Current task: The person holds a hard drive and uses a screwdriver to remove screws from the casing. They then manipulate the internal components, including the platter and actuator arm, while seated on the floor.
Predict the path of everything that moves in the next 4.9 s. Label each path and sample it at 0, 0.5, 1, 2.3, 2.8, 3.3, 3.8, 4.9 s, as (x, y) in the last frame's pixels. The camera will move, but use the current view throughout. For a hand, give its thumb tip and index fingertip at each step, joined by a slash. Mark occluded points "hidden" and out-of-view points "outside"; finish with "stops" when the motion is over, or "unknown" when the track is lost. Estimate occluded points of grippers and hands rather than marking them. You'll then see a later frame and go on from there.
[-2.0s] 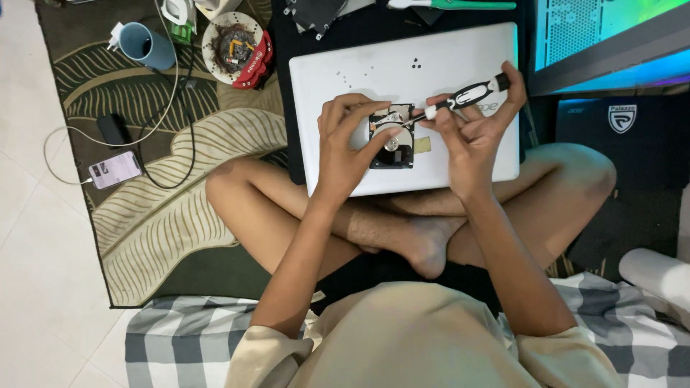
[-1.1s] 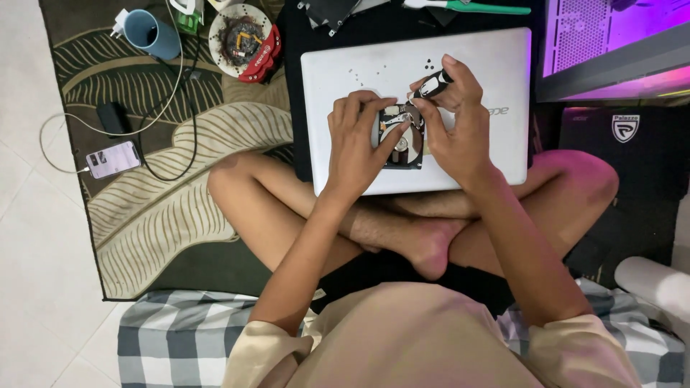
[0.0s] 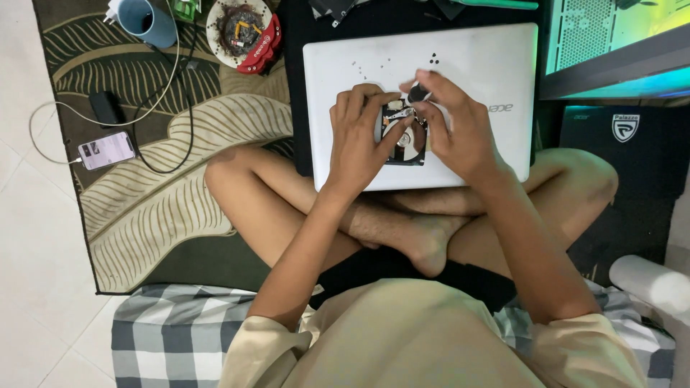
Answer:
black and white screwdriver: (418, 93) (423, 89) (455, 74) (459, 90) (446, 86) (431, 91) (424, 91) (432, 88)
left hand: (408, 118)/(400, 94) (409, 119)/(400, 96) (411, 120)/(406, 98) (404, 122)/(404, 117) (408, 121)/(394, 76) (410, 122)/(396, 79) (408, 121)/(398, 93) (410, 122)/(399, 92)
right hand: (424, 101)/(422, 74) (417, 102)/(429, 67) (430, 90)/(492, 38) (438, 106)/(497, 61) (435, 99)/(475, 63) (426, 104)/(447, 69) (423, 101)/(429, 69) (421, 103)/(449, 63)

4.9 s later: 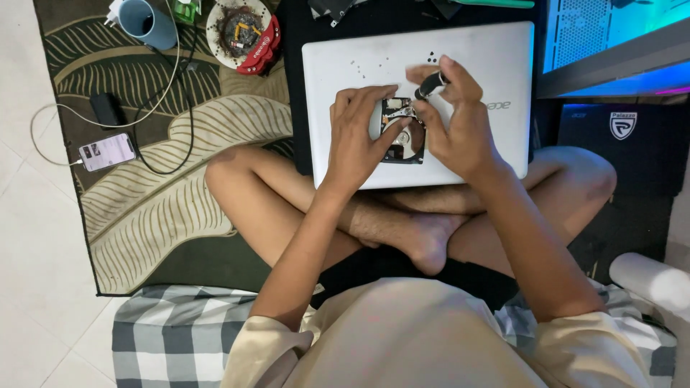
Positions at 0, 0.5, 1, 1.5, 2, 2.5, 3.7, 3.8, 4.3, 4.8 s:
right hand: (419, 100)/(446, 59) (410, 101)/(435, 74) (419, 99)/(441, 56) (410, 100)/(434, 68) (423, 97)/(435, 57) (407, 101)/(431, 70) (416, 102)/(424, 69) (404, 101)/(425, 75) (417, 100)/(425, 66) (411, 102)/(427, 71)

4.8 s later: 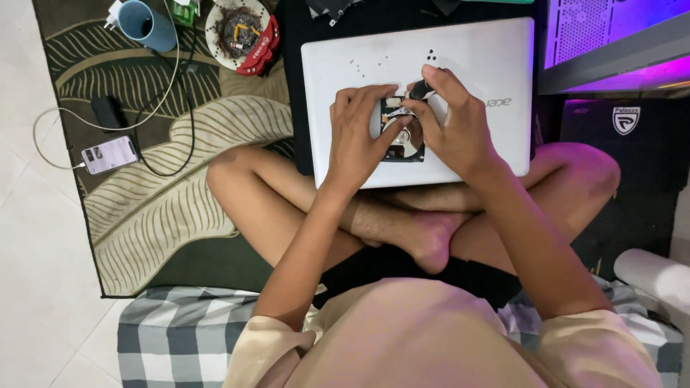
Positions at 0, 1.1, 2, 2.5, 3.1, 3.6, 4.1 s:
black and white screwdriver: (419, 91) (420, 90) (419, 89) (417, 90) (450, 73) (474, 96) (469, 112)
open hard drive: (402, 129) (402, 129) (402, 130) (401, 131) (402, 130) (404, 129) (419, 128)
left hand: (407, 117)/(398, 91) (409, 117)/(398, 90) (407, 117)/(397, 92) (407, 118)/(397, 91) (409, 118)/(397, 91) (418, 169)/(396, 92) (431, 126)/(416, 85)
right hand: (410, 101)/(427, 69) (418, 101)/(424, 71) (413, 103)/(421, 68) (420, 101)/(425, 71) (431, 87)/(427, 78) (467, 108)/(466, 74) (443, 118)/(447, 116)

